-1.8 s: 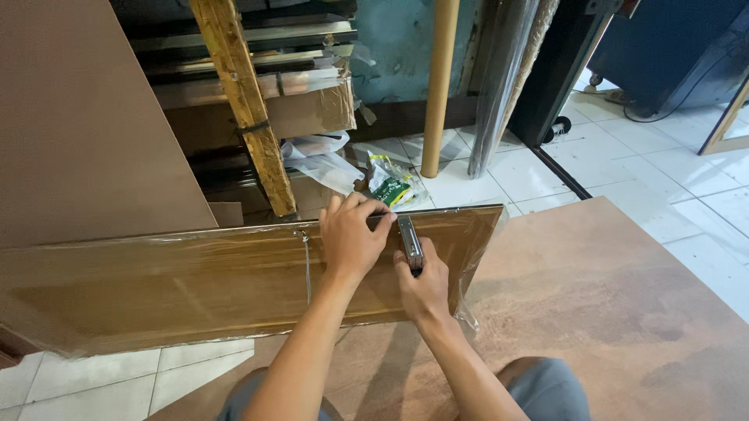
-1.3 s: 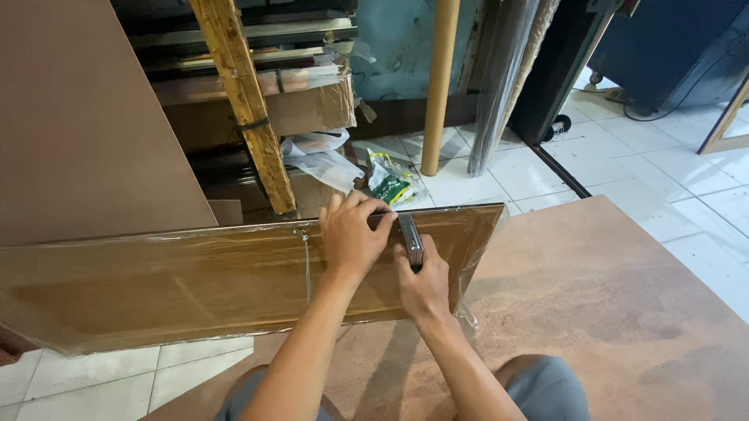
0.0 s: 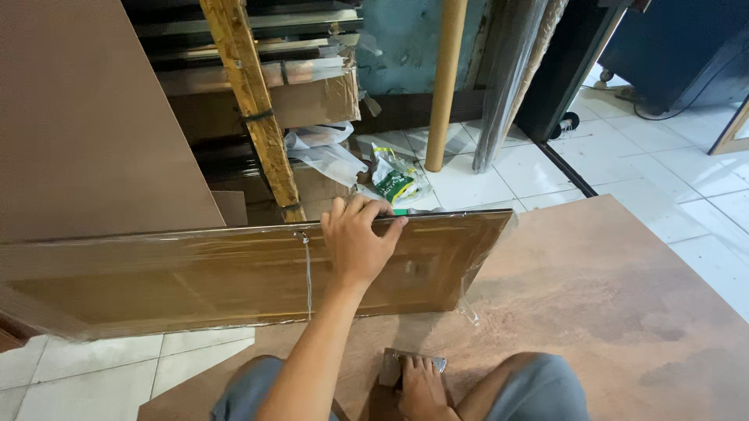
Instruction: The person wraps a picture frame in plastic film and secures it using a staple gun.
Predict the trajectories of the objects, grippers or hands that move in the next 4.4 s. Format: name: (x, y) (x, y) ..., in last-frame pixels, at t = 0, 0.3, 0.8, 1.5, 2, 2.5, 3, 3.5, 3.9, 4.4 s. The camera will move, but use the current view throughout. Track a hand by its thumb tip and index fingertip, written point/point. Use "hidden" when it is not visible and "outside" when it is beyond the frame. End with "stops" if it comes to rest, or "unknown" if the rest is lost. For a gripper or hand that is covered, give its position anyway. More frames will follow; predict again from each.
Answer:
plastic-wrapped framed tulip painting: (255, 276) (259, 287) (265, 398) (288, 401) (286, 405) (290, 403) (273, 322) (306, 294) (302, 288) (301, 288)
left hand: (405, 218)/(391, 215) (405, 241)/(389, 230) outside outside outside outside (370, 294)/(362, 282) (495, 252)/(490, 242) (495, 250)/(506, 237) (499, 250)/(514, 234)
right hand: (405, 399)/(407, 365) (399, 375)/(400, 352) outside/(403, 413) outside outside outside/(531, 398) (531, 287)/(531, 275) (527, 245)/(527, 237) (525, 253)/(523, 246) (497, 255)/(508, 246)

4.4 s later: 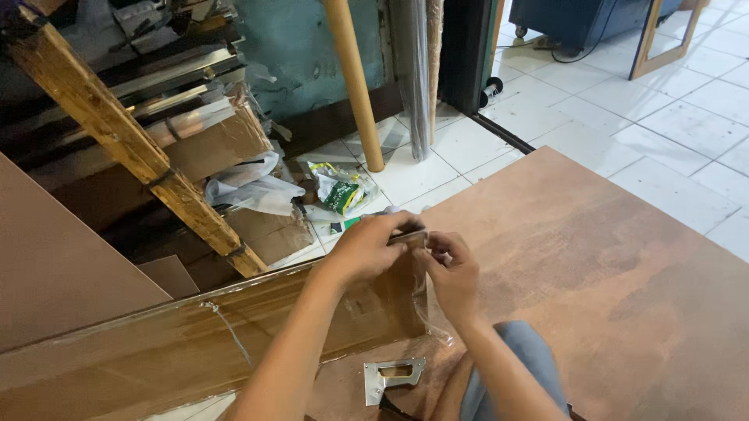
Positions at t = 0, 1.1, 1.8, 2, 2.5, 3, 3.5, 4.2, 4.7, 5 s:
plastic-wrapped framed tulip painting: (219, 345) (217, 340) (222, 330) (223, 333) (226, 338) (223, 337) (222, 335) (222, 345) stops
left hand: (404, 247)/(419, 227) (409, 227)/(417, 235) (415, 229)/(414, 223) (412, 230)/(410, 225) (414, 233)/(412, 228) (413, 232)/(410, 227) (417, 247)/(405, 226) (413, 238)/(427, 224) (411, 235)/(421, 221) (409, 231)/(417, 225)
right hand: (418, 248)/(426, 236) (424, 244)/(426, 240) (419, 268)/(415, 244) (435, 255)/(438, 241) (416, 252)/(427, 242) (417, 261)/(419, 256) (411, 278)/(412, 260) (417, 247)/(429, 235) (422, 238)/(427, 236) (418, 243)/(421, 234)

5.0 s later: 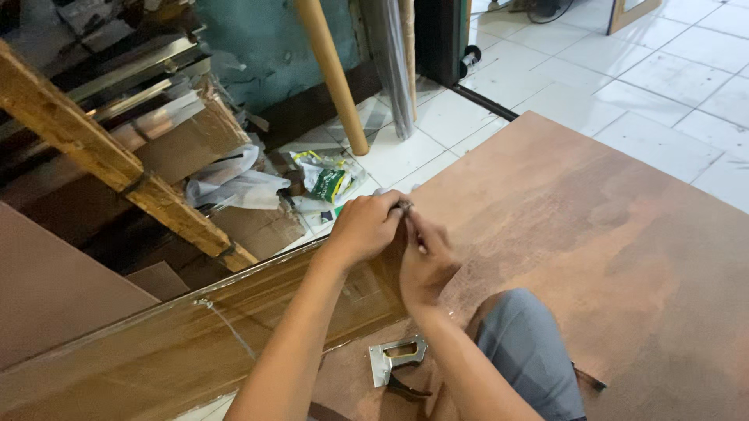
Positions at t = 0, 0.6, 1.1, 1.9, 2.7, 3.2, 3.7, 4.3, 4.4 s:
plastic-wrapped framed tulip painting: (219, 345) (222, 345) (224, 341) (222, 343) (225, 343) (224, 357) outside outside outside
metal staple gun: (396, 359) (396, 359) (396, 359) (418, 286) (428, 245) (457, 269) (468, 313) (479, 348) (478, 347)
left hand: (399, 211)/(407, 204) (411, 213)/(406, 207) (408, 212)/(407, 206) (404, 209)/(405, 210) (406, 214)/(407, 208) (408, 231)/(406, 206) (367, 377)/(366, 363) outside outside
right hand: (410, 222)/(411, 213) (425, 250)/(426, 238) (412, 269)/(418, 263) (413, 309)/(419, 319) (416, 246)/(414, 265) (461, 253)/(452, 264) (470, 304)/(464, 309) (472, 365)/(464, 379) (470, 365)/(463, 376)

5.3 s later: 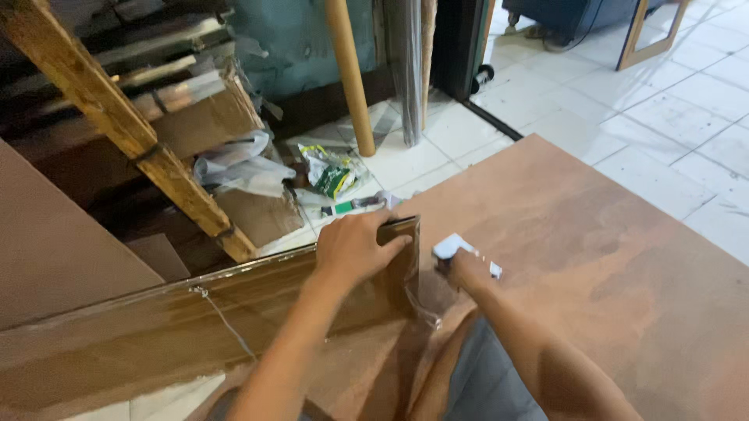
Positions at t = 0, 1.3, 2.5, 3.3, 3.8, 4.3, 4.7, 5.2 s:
plastic-wrapped framed tulip painting: (214, 327) (229, 304) (226, 310) (232, 302) (236, 302) (232, 310) stops
metal staple gun: (465, 257) (467, 278) (467, 278) (467, 278) (467, 278) (467, 278) (467, 278) (447, 283)
left hand: (400, 245)/(394, 224) (404, 218)/(415, 205) (412, 209)/(413, 205) (411, 202)/(417, 197) (411, 207)/(418, 207) (414, 219)/(422, 212) (421, 198)/(405, 214) (414, 213)/(406, 209)
right hand: (441, 263)/(455, 266) (424, 211)/(421, 215) (421, 206)/(419, 200) (422, 199)/(417, 194) (432, 209)/(422, 205) (423, 203)/(435, 184) (422, 202)/(447, 196) (439, 277)/(452, 270)

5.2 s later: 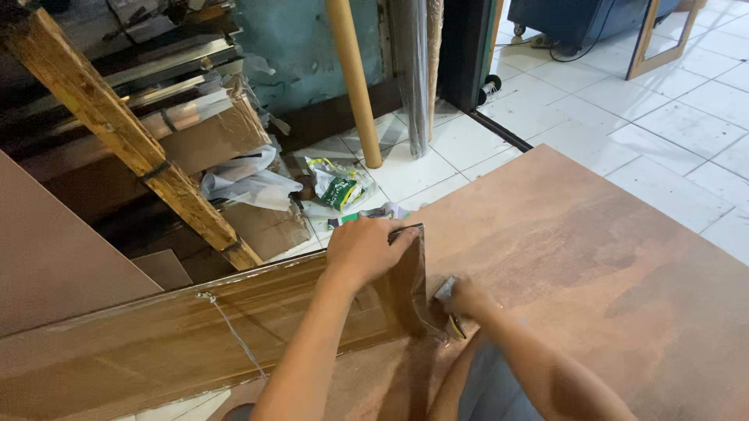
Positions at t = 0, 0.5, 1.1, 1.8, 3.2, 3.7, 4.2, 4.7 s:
metal staple gun: (451, 299) (462, 263) (445, 290) (456, 296) (497, 271) (492, 294) (467, 298) (467, 298)
left hand: (413, 234)/(406, 229) (412, 239)/(404, 234) (416, 251)/(407, 247) (418, 255)/(410, 251) (369, 255)/(368, 221) (369, 243)/(360, 232) (368, 240)/(366, 233) (377, 235)/(379, 234)
right hand: (443, 294)/(456, 286) (457, 277)/(454, 267) (439, 272)/(432, 275) (447, 270)/(444, 281) (472, 285)/(499, 274) (475, 315)/(486, 296) (414, 224)/(414, 212) (388, 232)/(388, 228)

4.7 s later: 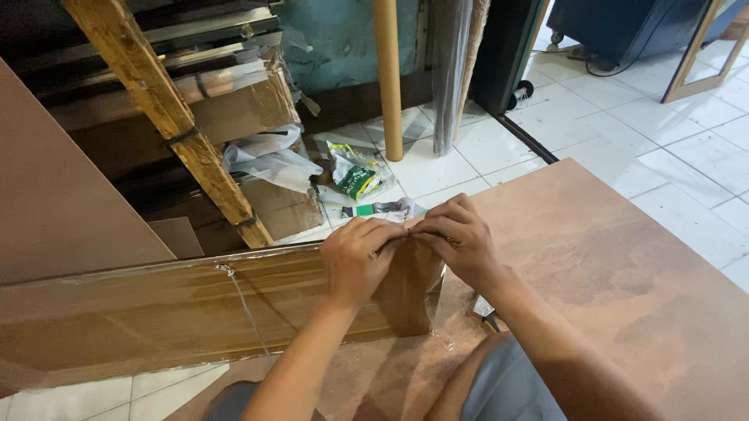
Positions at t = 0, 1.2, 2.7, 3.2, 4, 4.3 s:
plastic-wrapped framed tulip painting: (229, 312) (216, 313) (222, 317) (223, 320) (217, 325) (215, 327)
metal staple gun: (487, 311) (487, 311) (506, 256) (425, 274) (421, 281) (455, 299)
left hand: (402, 233)/(406, 233) (399, 217)/(383, 215) (394, 245)/(394, 242) (398, 246)/(396, 245) (391, 250)/(395, 242) (392, 261)/(397, 236)
right hand: (413, 231)/(414, 227) (409, 233)/(411, 222) (495, 274)/(489, 263) (420, 292)/(422, 288) (406, 284)/(413, 287) (446, 301)/(458, 283)

